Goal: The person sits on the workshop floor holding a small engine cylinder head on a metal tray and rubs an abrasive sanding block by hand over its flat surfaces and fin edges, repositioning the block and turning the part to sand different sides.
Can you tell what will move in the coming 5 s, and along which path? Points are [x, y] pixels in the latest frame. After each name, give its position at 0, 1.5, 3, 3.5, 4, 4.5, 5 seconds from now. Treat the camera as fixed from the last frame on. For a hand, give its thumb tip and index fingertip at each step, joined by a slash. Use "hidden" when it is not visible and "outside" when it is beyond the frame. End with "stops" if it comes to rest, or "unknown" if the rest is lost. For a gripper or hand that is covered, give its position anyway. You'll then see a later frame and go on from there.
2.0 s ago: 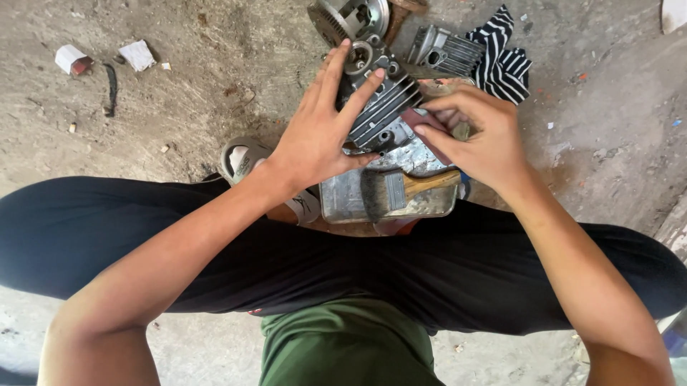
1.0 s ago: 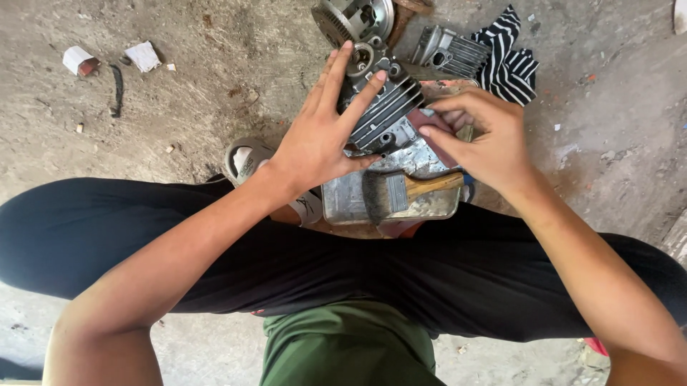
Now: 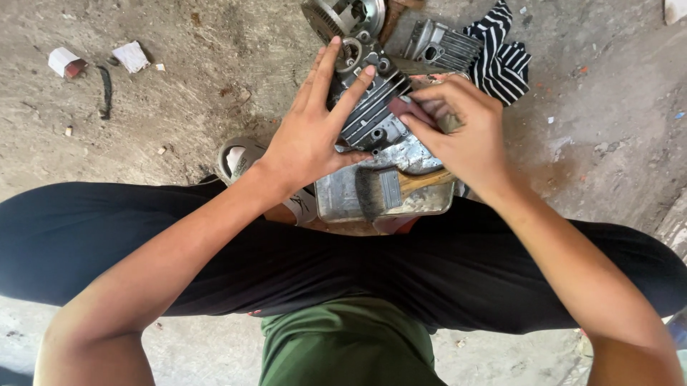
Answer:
right hand: [407, 114]/[411, 102] [410, 122]/[419, 111] [398, 115]/[407, 104] [407, 122]/[413, 108] [402, 112]/[410, 103] [411, 114]/[421, 106] [405, 101]/[415, 94]

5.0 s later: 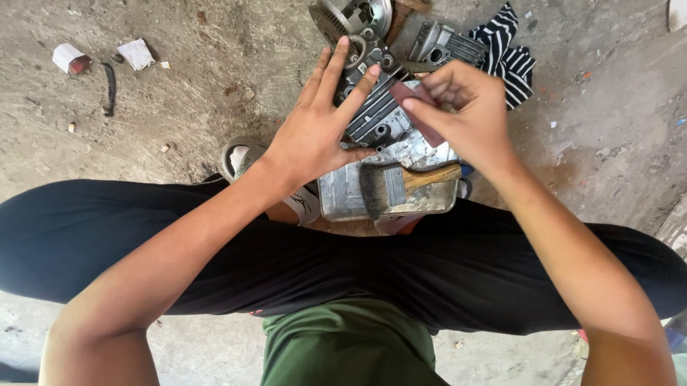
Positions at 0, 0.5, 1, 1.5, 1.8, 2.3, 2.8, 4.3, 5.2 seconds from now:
right hand: [410, 100]/[420, 93] [407, 114]/[418, 111] [413, 113]/[424, 109] [404, 93]/[416, 90] [415, 117]/[425, 109] [409, 99]/[423, 91] [403, 107]/[414, 104] [406, 109]/[420, 109] [405, 94]/[416, 82]

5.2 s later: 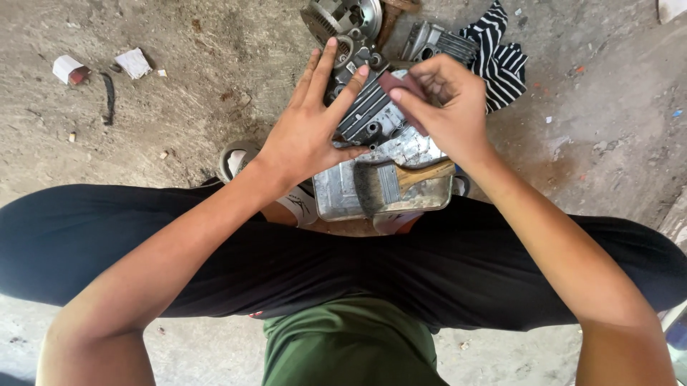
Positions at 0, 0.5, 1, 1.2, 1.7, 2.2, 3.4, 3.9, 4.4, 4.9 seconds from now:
reddish-brown sanding block: [401, 94] [403, 99] [418, 114] [411, 107] [420, 115] [411, 86] [399, 93] [409, 107] [422, 99] [408, 92]
right hand: [396, 91]/[406, 78] [396, 101]/[408, 91] [411, 110]/[423, 98] [403, 103]/[417, 93] [415, 107]/[426, 100] [403, 78]/[420, 74] [388, 88]/[410, 82] [397, 112]/[412, 98] [415, 95]/[427, 80] [398, 89]/[414, 71]

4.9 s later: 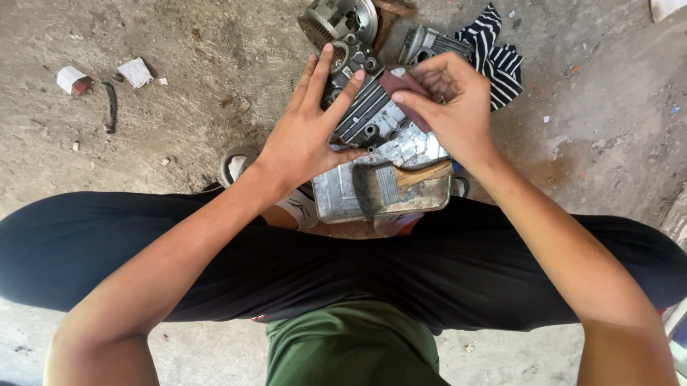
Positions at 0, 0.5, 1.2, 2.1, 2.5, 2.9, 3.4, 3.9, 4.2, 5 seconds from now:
reddish-brown sanding block: [406, 94] [403, 96] [396, 97] [404, 95] [393, 95] [407, 106] [397, 96] [416, 86] [415, 106] [409, 113]
right hand: [396, 92]/[411, 74] [392, 97]/[409, 78] [386, 98]/[406, 81] [397, 95]/[412, 79] [384, 97]/[403, 81] [402, 108]/[414, 95] [381, 108]/[395, 85] [427, 98]/[422, 75] [406, 113]/[410, 95] [408, 115]/[411, 103]

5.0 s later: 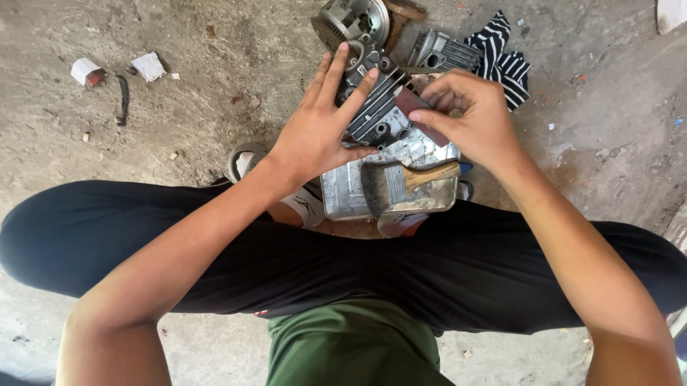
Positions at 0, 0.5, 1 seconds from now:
reddish-brown sanding block: [419, 114] [414, 93] [404, 102]
right hand: [418, 115]/[421, 103] [410, 90]/[417, 82] [401, 102]/[407, 91]

